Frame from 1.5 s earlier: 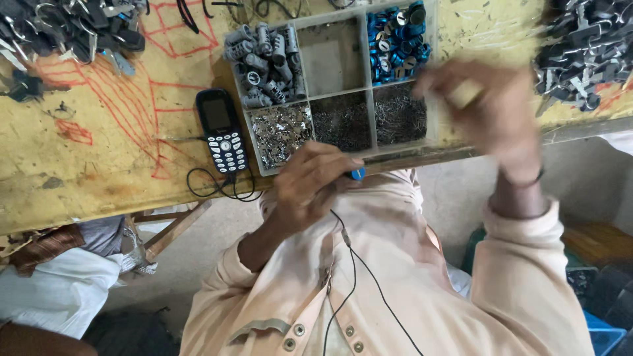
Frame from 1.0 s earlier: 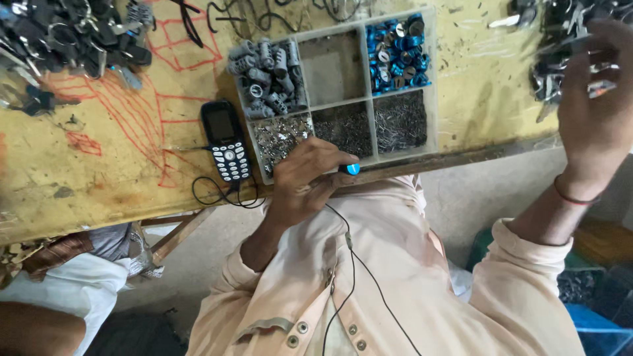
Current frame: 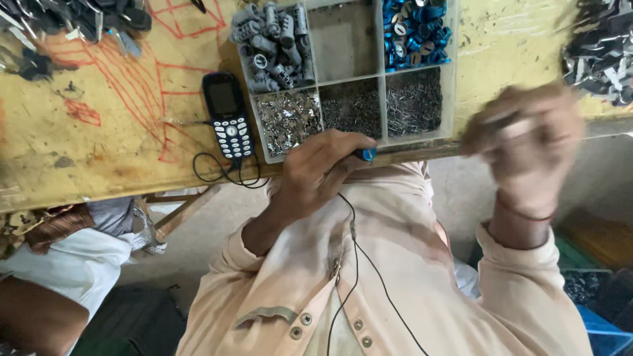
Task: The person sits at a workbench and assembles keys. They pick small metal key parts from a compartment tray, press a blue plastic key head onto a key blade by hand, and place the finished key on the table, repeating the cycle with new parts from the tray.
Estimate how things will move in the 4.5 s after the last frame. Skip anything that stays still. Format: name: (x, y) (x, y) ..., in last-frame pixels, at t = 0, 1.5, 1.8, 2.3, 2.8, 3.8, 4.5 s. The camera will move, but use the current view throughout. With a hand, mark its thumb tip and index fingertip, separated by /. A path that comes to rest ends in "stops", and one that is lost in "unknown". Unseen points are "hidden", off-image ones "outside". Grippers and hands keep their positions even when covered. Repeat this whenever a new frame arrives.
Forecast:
grey lock cylinder with blue cap: (365, 154) (487, 49) stops
pair of black-headed keys on a ring: (509, 129) (501, 79) stops
left hand: (358, 164)/(365, 145) (304, 139)/(294, 130) (298, 139)/(301, 126) (299, 136)/(292, 129) (303, 141)/(293, 121) (344, 135)/(344, 126) (342, 141)/(341, 135)
right hand: (494, 128)/(487, 124) (355, 127)/(358, 118) (350, 124)/(352, 114) (344, 125)/(345, 114) (358, 137)/(357, 125) (353, 126)/(367, 109) (416, 121)/(424, 110)

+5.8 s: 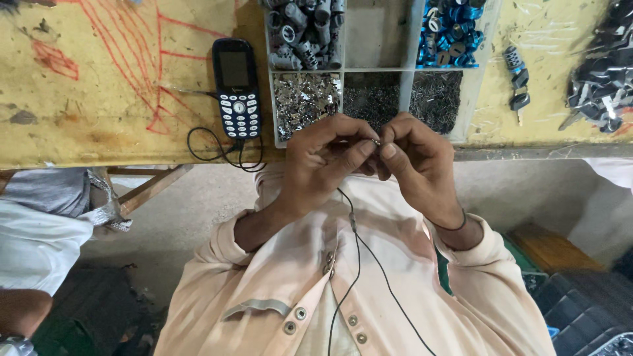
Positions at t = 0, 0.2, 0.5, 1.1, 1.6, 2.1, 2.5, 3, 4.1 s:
left hand: (365, 148)/(369, 140) (371, 152)/(375, 147) (370, 172)/(371, 168) (356, 164)/(359, 160) (359, 161)/(362, 156) (362, 164)/(356, 159) (362, 164)/(355, 160) (372, 162)/(366, 145) (372, 169)/(372, 164)
right hand: (385, 147)/(385, 148) (382, 150)/(392, 140) (380, 178)/(388, 162) (320, 2)/outside (379, 159)/(378, 137) (388, 153)/(373, 142) (397, 160)/(375, 147) (374, 167)/(374, 135) (404, 155)/(399, 146)

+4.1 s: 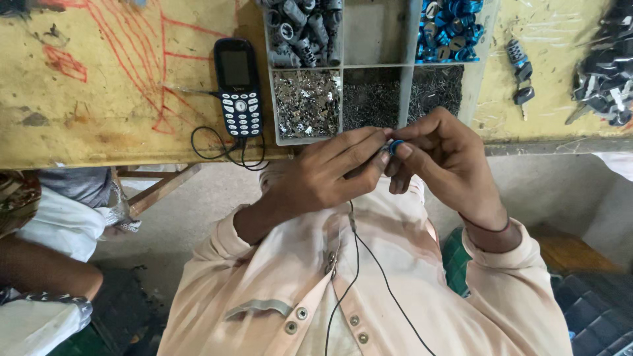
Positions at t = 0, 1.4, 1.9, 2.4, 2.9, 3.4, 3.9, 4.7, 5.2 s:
grey lock cylinder with blue cap: (515, 52) (375, 95) (357, 121) hidden hidden hidden hidden hidden hidden
pair of black-headed keys on a ring: (523, 85) (389, 133) (367, 147) hidden hidden hidden hidden hidden hidden
left hand: (374, 165)/(373, 160) (360, 155)/(364, 139) (375, 171)/(370, 151) (306, 114)/(308, 108) (305, 117)/(303, 114) (334, 128)/(333, 116) (354, 136)/(361, 122) (384, 155)/(377, 133) (386, 171)/(385, 153)
right hand: (407, 151)/(401, 142) (380, 147)/(406, 142) (364, 177)/(381, 134) (378, 123)/(381, 107) (368, 111)/(380, 101) (378, 112)/(383, 106) (371, 130)/(363, 133) unknown

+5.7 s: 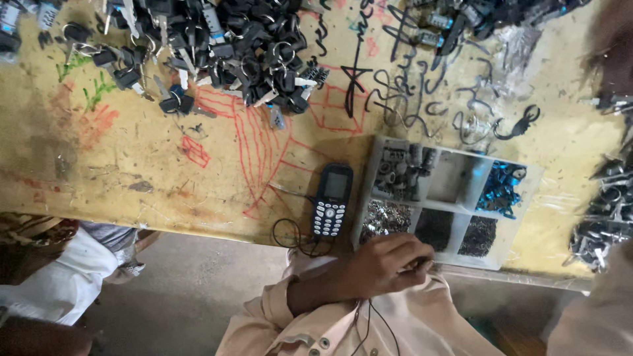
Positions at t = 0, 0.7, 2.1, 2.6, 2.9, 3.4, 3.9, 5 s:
left hand: (425, 275)/(428, 256) (415, 251)/(417, 244) (413, 265)/(417, 262) (410, 261)/(414, 255) (415, 264)/(417, 258) (418, 274)/(419, 262) (418, 268)/(421, 260) (407, 279)/(410, 265)
right hand: (562, 99)/(553, 94) (474, 235)/(485, 229) (426, 269)/(432, 269) (419, 263)/(425, 256) (425, 266)/(437, 258) (429, 268)/(433, 258) (427, 271)/(434, 263) (417, 277)/(423, 270)

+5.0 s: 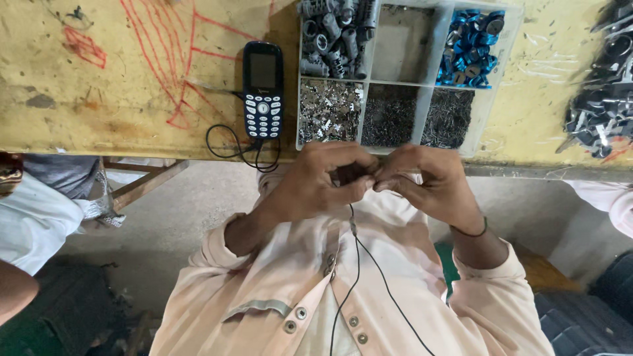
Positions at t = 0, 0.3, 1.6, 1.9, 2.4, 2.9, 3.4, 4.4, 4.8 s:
grey lock cylinder: hidden hidden (377, 157) (384, 163) (383, 153) (379, 155) (395, 152) (361, 139) (372, 153)
blue cylinder cap: hidden hidden hidden hidden hidden (470, 59) (415, 154) (371, 140) (380, 156)
left hand: (368, 180)/(373, 166) (364, 156)/(370, 153) (376, 166)/(369, 156) (384, 172)/(386, 157) (380, 162)/(383, 151) (378, 162)/(382, 151) (382, 170)/(390, 162) (368, 148)/(376, 132) (372, 162)/(385, 145)
right hand: (382, 178)/(386, 168) (370, 27)/(375, 14) (403, 174)/(386, 148) (423, 131)/(424, 113) (481, 54)/(490, 58) (480, 70)/(483, 49) (431, 156)/(432, 139) (552, 35)/(545, 44) (554, 76)/(567, 68)

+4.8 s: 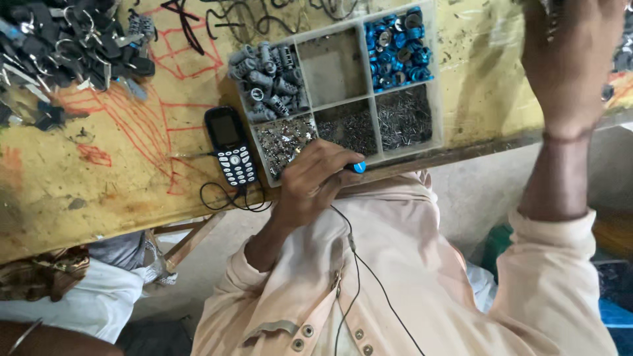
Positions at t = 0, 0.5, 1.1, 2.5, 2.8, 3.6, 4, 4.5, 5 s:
grey lock cylinder: (350, 166) (353, 159) (348, 151) (345, 159) (375, 130) (468, 40) stops
blue cylinder cap: (359, 167) (363, 159) (358, 151) (353, 159) (382, 133) (472, 52) stops
pair of black-headed keys on a ring: hidden outside (532, 9) (367, 159) (399, 136) (480, 76) stops
left hand: (355, 174)/(357, 157) (365, 170)/(362, 151) (358, 161)/(355, 144) (339, 170)/(348, 152) (379, 174)/(368, 137) (299, 147)/(293, 136) (333, 147)/(330, 135) (338, 152)/(336, 142) (349, 149)/(353, 133)
right hand: (526, 30)/(536, 17) outside outside (384, 152)/(366, 121) (390, 163)/(368, 117) (346, 138)/(351, 125) (350, 136)/(353, 122) (350, 143)/(348, 131) (370, 141)/(367, 135)

